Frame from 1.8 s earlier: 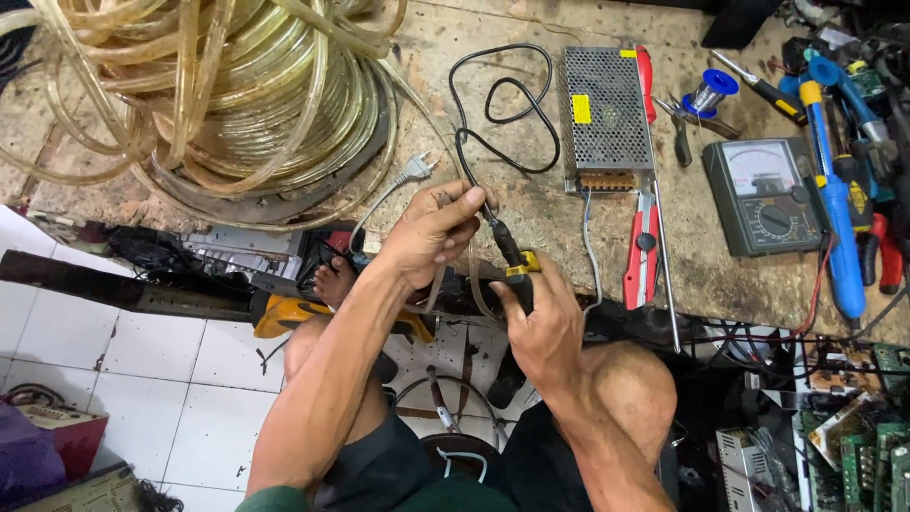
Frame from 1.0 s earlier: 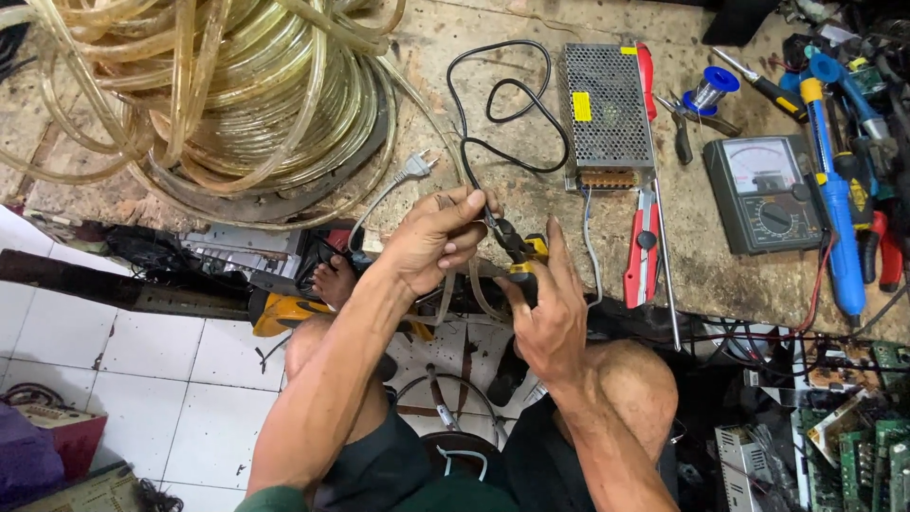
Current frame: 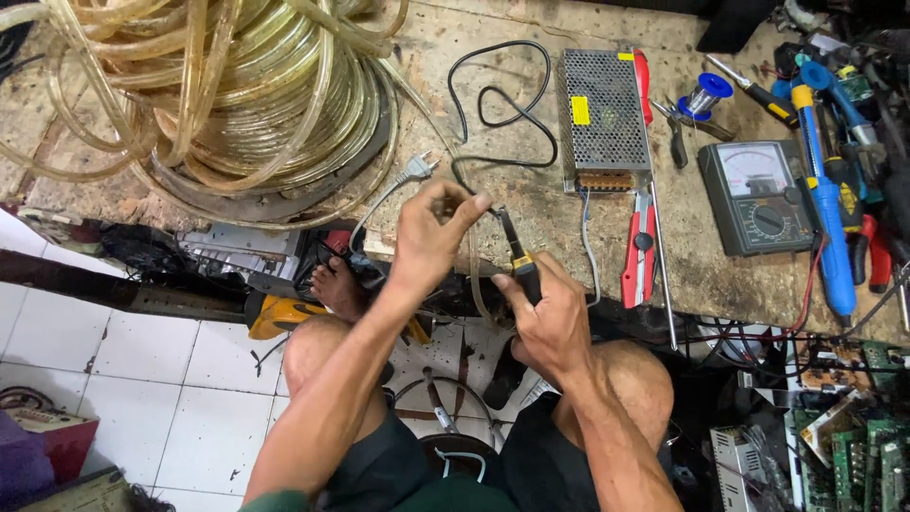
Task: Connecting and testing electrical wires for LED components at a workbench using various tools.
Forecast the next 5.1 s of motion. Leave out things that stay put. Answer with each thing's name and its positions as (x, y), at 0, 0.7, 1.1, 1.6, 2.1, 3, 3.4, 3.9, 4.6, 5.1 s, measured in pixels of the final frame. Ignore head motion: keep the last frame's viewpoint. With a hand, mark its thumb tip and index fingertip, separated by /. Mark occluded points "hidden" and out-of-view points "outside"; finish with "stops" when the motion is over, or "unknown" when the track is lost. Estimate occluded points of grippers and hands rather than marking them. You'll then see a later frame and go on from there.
yellow and black cutting pliers: (522, 262) (498, 274) (499, 284) (511, 279) (504, 281) (553, 294) (717, 242) (709, 249) stops
left hand: (486, 198)/(475, 208) (470, 195)/(473, 224) (459, 179)/(467, 211) (500, 210)/(488, 196) (484, 178)/(482, 188) (505, 208)/(500, 201) (502, 203)/(501, 204) (500, 192)/(502, 199) (515, 198)/(510, 188) (500, 192)/(499, 190)
right hand: (498, 276)/(519, 297) (489, 274)/(492, 306) (495, 289)/(494, 320) (501, 270)/(497, 300) (486, 274)/(490, 301) (538, 296)/(532, 315) (690, 254)/(708, 275) (521, 203)/(525, 189) (517, 208)/(516, 196) (540, 196)/(533, 193)

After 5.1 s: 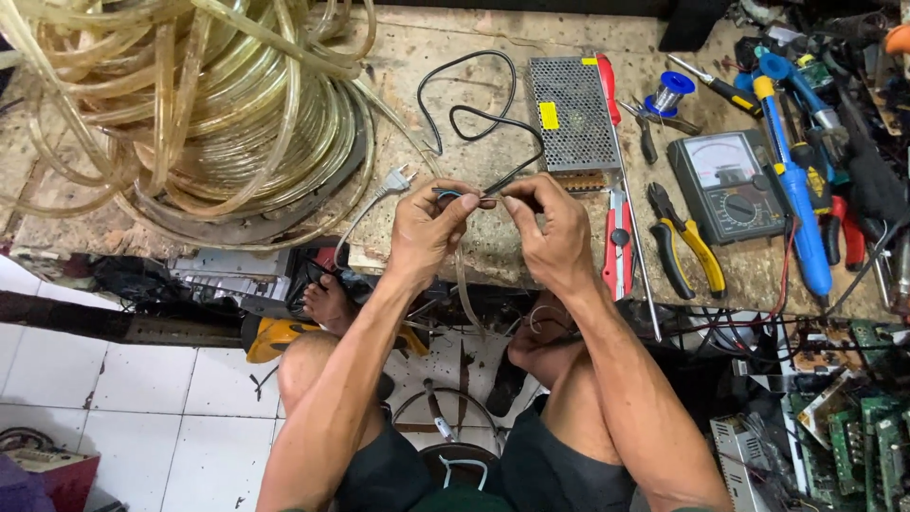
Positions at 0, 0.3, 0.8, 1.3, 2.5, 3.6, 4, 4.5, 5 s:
left hand: (473, 196)/(472, 195) (479, 203)/(486, 206) (470, 198)/(478, 205) (464, 186)/(473, 200) (474, 204)/(476, 217) (458, 194)/(462, 206) (456, 187)/(463, 198) (470, 205)/(471, 210) (463, 211)/(473, 217)
right hand: (513, 198)/(505, 195) (514, 192)/(513, 190) (505, 185)/(499, 186) (498, 203)/(495, 198) (508, 207)/(504, 203) (481, 231)/(485, 239) (471, 245)/(480, 253) (480, 232)/(478, 223) (474, 216)/(474, 185)

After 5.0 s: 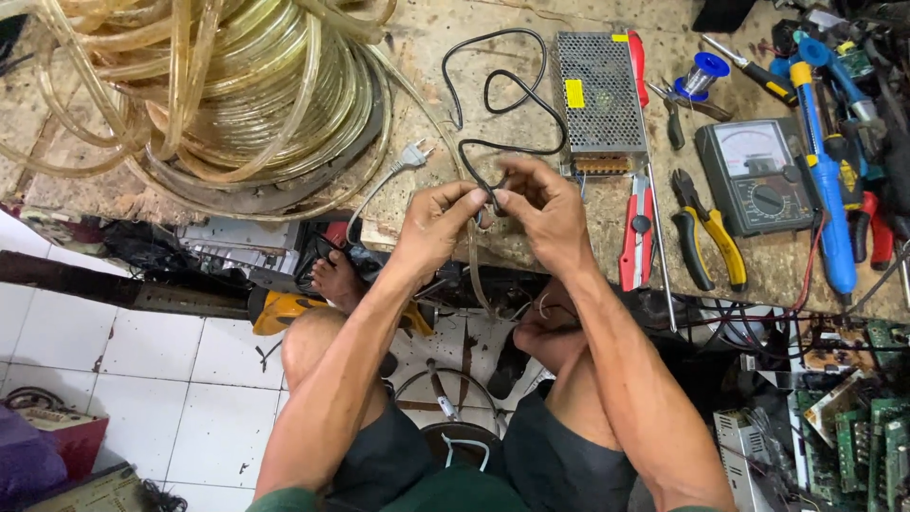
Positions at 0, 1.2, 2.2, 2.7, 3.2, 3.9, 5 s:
yellow and black cutting pliers: (702, 226) (702, 226) (703, 224) (610, 250) (557, 257) (549, 252) (547, 239)
black two-core cable: (510, 100) (507, 103) (504, 107) (502, 107) (494, 110) (500, 106) (504, 110)
left hand: (483, 189)/(493, 196) (500, 206)/(500, 202) (504, 224)/(494, 235) (499, 220)/(503, 219) (492, 224)/(499, 219) (490, 229)/(498, 221) (502, 223)/(505, 218)
right hand: (495, 195)/(497, 162) (494, 234)/(495, 241) (693, 242)/(716, 260) (591, 270)/(610, 294) (558, 280)/(583, 273) (557, 276)/(569, 262) (577, 266)/(578, 246)

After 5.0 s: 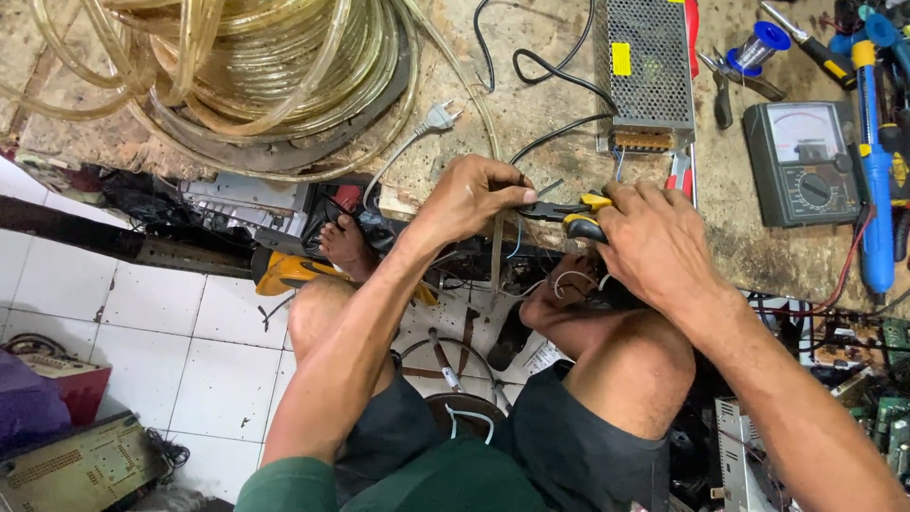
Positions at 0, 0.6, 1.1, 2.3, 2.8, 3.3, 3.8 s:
yellow and black cutting pliers: (576, 216) (584, 225) (627, 221) (522, 220) (620, 258) (748, 213) (750, 205)
left hand: (531, 196)/(534, 191) (529, 186)/(527, 196) (516, 139)/(500, 117) (505, 214)/(501, 168) (444, 173)/(453, 173) (509, 193)/(531, 184) (506, 194)/(529, 168)
right hand: (604, 247)/(607, 225) (605, 249)/(616, 232) (591, 238)/(611, 264) (472, 244)/(477, 234) (561, 266)/(564, 265) (700, 224)/(713, 241) (709, 223)/(740, 247)

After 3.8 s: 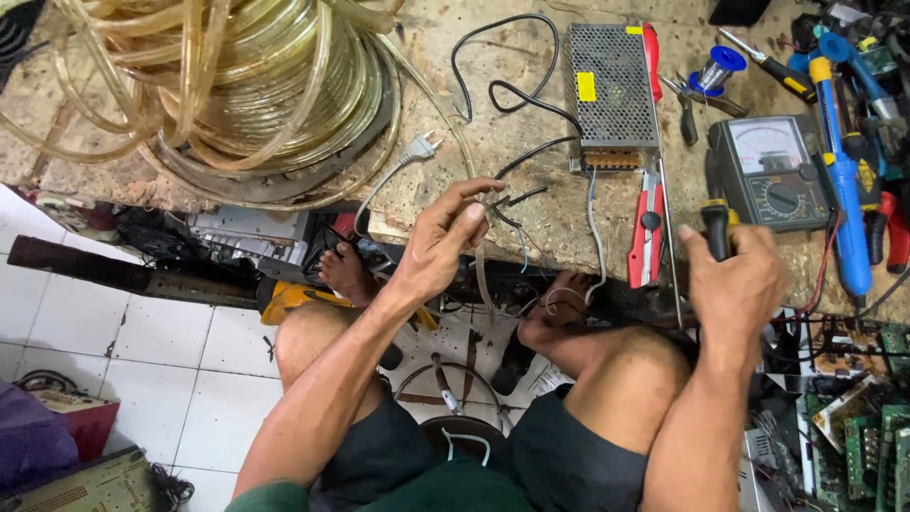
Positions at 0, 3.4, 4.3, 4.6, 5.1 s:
blue and yellow small box: hidden hidden (470, 169) (451, 190) (465, 204)
left hand: (477, 211)/(499, 187) (476, 176)/(477, 168) (435, 161)/(433, 130) (436, 208)/(422, 120) (446, 234)/(415, 143)
right hand: (683, 234)/(714, 255) outside (518, 170)/(514, 166) (486, 208)/(479, 172) (497, 214)/(489, 196)

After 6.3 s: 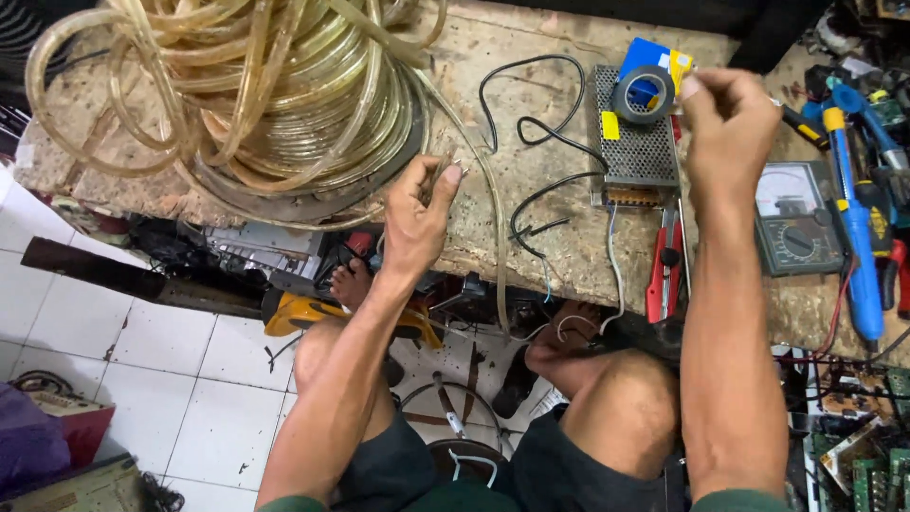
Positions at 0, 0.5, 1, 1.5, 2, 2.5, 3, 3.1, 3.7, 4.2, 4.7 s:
small connector with thin wire leads: (434, 178) (447, 186) (477, 211) (510, 239) (512, 247) (528, 250) (524, 256) (522, 252) (508, 259) stops
left hand: (452, 173)/(457, 178) (462, 182)/(466, 191) (500, 209)/(514, 212) (509, 236)/(526, 241) (514, 247)/(530, 250) (522, 255)/(538, 256) (531, 267)/(541, 254) (527, 256)/(532, 245) (530, 257)/(527, 252) stops
right hand: (687, 82)/(688, 75) (568, 227)/(560, 223) (567, 232)/(554, 215) (548, 231)/(552, 210) (582, 228)/(571, 226) (557, 246)/(550, 247) (581, 235)/(564, 242) (585, 229)/(570, 237) (599, 220)/(580, 222) (577, 236)/(576, 221) (579, 228)/(573, 227)

